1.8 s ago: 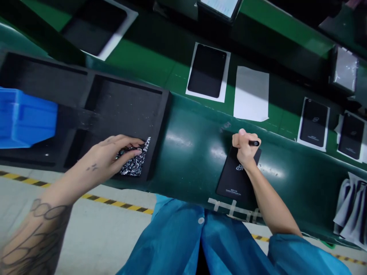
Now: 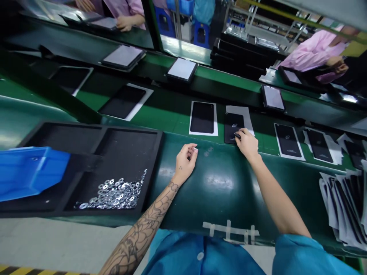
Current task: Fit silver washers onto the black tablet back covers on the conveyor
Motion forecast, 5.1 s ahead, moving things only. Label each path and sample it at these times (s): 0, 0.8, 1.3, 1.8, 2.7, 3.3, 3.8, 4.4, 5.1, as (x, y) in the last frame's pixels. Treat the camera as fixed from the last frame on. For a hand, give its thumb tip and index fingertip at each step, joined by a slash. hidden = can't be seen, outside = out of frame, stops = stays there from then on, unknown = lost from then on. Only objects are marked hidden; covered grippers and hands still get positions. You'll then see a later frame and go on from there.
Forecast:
black tablet back cover: (234, 128) (261, 139) stops
black tablet back cover: (202, 118) (231, 121) (216, 181) (212, 191) (207, 195) (198, 203) (187, 199) (191, 192) (209, 193)
black pen-like pressing tool: (237, 136) (243, 121) (200, 207) (223, 188) (218, 197) (202, 160) (193, 170) (195, 175) (246, 202)
left hand: (197, 149)/(197, 145) (196, 153)/(194, 150) (185, 161)/(182, 155) (194, 173)/(188, 173) (190, 174)/(192, 163) (165, 168)/(164, 161) (138, 181)/(141, 178) (133, 178)/(136, 179) (203, 206)/(203, 208)
right hand: (236, 135)/(235, 133) (242, 126)/(242, 124) (214, 201)/(210, 203) (216, 190)/(222, 171) (211, 200)/(220, 179) (188, 155)/(198, 171) (177, 168)/(192, 177) (178, 168)/(192, 178) (232, 200)/(231, 192)

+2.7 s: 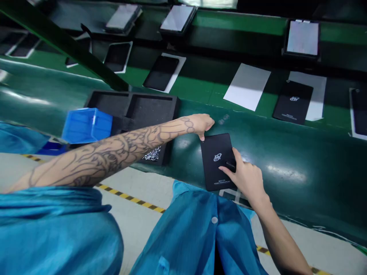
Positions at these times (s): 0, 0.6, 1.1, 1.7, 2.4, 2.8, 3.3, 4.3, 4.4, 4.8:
black tablet back cover: (218, 161) (190, 161) (169, 149) (177, 140) (212, 154) (217, 150) (220, 165) (313, 98) stops
black pen-like pressing tool: (231, 166) (212, 122) (203, 134) (205, 139) (261, 174) (253, 182) (258, 216) hidden hidden hidden
silver washer: (203, 139) (195, 138) hidden hidden (207, 138) (211, 126) (208, 137) hidden hidden hidden
left hand: (204, 142)/(206, 131) (179, 131)/(178, 125) (158, 141)/(161, 140) (151, 136)/(155, 138) (213, 169)/(214, 172) (207, 123)/(208, 128) (205, 135)/(207, 144) (214, 149)/(212, 143) (214, 150)/(211, 143) (212, 150)/(208, 144)
right hand: (223, 167)/(235, 150) (196, 115)/(208, 135) (187, 129)/(203, 141) (189, 130)/(203, 143) (244, 170)/(246, 163) (237, 173)/(237, 160) (236, 198)/(238, 183) outside unknown

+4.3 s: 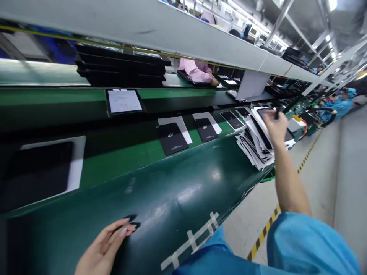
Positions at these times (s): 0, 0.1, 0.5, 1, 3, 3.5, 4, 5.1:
black tablet back cover: (267, 122) (271, 125) (277, 122) (170, 216) (155, 221) (156, 218) (155, 222) (95, 244)
black pen-like pressing tool: (277, 114) (287, 118) (295, 110) hidden hidden hidden hidden (130, 193)
white protective sheet: hidden hidden hidden hidden hidden hidden (166, 138) (180, 128)
left hand: (129, 231)/(126, 225) (130, 232)/(125, 226) (127, 235)/(121, 231) (117, 241)/(112, 241) (141, 197)/(138, 186) (142, 196)/(130, 184) (140, 191)/(125, 183) outside
right hand: (260, 119)/(261, 117) (275, 118)/(280, 116) (283, 114)/(293, 123) (182, 209)/(177, 206) unknown

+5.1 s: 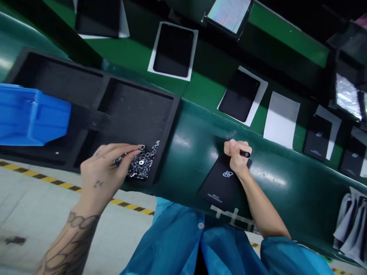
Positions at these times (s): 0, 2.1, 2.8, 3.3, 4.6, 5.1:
black tablet back cover: (225, 179) (323, 149) stops
black tablet back cover: (239, 95) (258, 104) (223, 177) (220, 172) (215, 192) (215, 182)
black pen-like pressing tool: (245, 154) (270, 110) (197, 180) (198, 179) (225, 142) (220, 148)
left hand: (138, 151)/(141, 147) (210, 188)/(215, 185) (211, 151)/(208, 149) (210, 146)/(208, 142) (149, 144)/(149, 135) (140, 154)/(141, 154)
right hand: (230, 142)/(235, 157) (272, 113)/(272, 114) (202, 186)/(201, 176) (201, 183)/(200, 178) (210, 135)/(219, 152) (204, 140)/(215, 153)

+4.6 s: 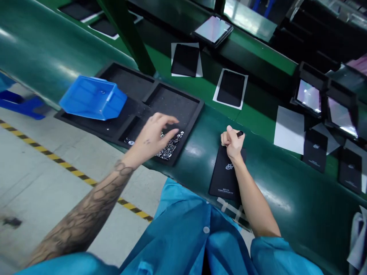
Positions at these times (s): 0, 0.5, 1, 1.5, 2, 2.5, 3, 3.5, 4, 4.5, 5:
black tablet back cover: (228, 173) (228, 165) (230, 172) (232, 173) (243, 170) (252, 171) (307, 146) (320, 152) stops
black tablet back cover: (231, 87) (231, 87) (231, 87) (231, 87) (231, 87) (231, 87) (231, 87) (267, 103) (355, 137) (240, 179) (236, 176)
black pen-like pressing tool: (239, 134) (233, 140) (233, 139) (268, 185) (265, 178) (275, 176) (308, 130) (307, 125) (307, 118) (213, 184) (213, 182)
silver washer: hidden hidden hidden (225, 146) (243, 144) (249, 143) hidden hidden hidden hidden hidden
left hand: (180, 129)/(180, 124) (169, 137)/(168, 140) (167, 135)/(165, 137) (209, 166)/(207, 167) (238, 160)/(235, 158) (246, 160)/(244, 159) (225, 162)/(226, 164) (219, 168)/(218, 171) (220, 163)/(216, 163) (235, 151)/(234, 150) (231, 150)/(229, 150)
right hand: (229, 125)/(232, 144) (222, 131)/(228, 146) (223, 129)/(225, 146) (260, 179)/(255, 177) (255, 172)/(253, 171) (266, 166)/(265, 163) (296, 128)/(301, 126) (262, 119)/(266, 118) (299, 125)/(296, 123) (214, 184)/(214, 171) (217, 181)/(216, 173)

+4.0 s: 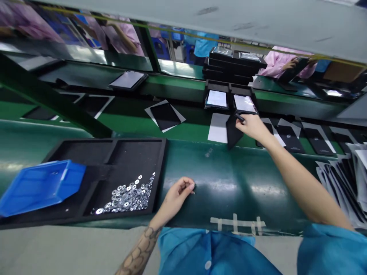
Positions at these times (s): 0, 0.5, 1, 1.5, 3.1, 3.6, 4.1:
black tablet back cover: (234, 131) (217, 188) (216, 188) (216, 187) hidden hidden (210, 191)
black pen-like pressing tool: (240, 118) (202, 207) (201, 205) (202, 205) hidden hidden (205, 163)
left hand: (194, 184)/(193, 186) (207, 166)/(206, 166) (205, 167)/(203, 167) (204, 169)/(207, 159) (141, 181)/(144, 183) (167, 191)/(164, 192) (200, 201)/(200, 205)
right hand: (238, 125)/(236, 124) (203, 207)/(198, 194) (203, 202)/(201, 195) (204, 199)/(202, 196) unknown

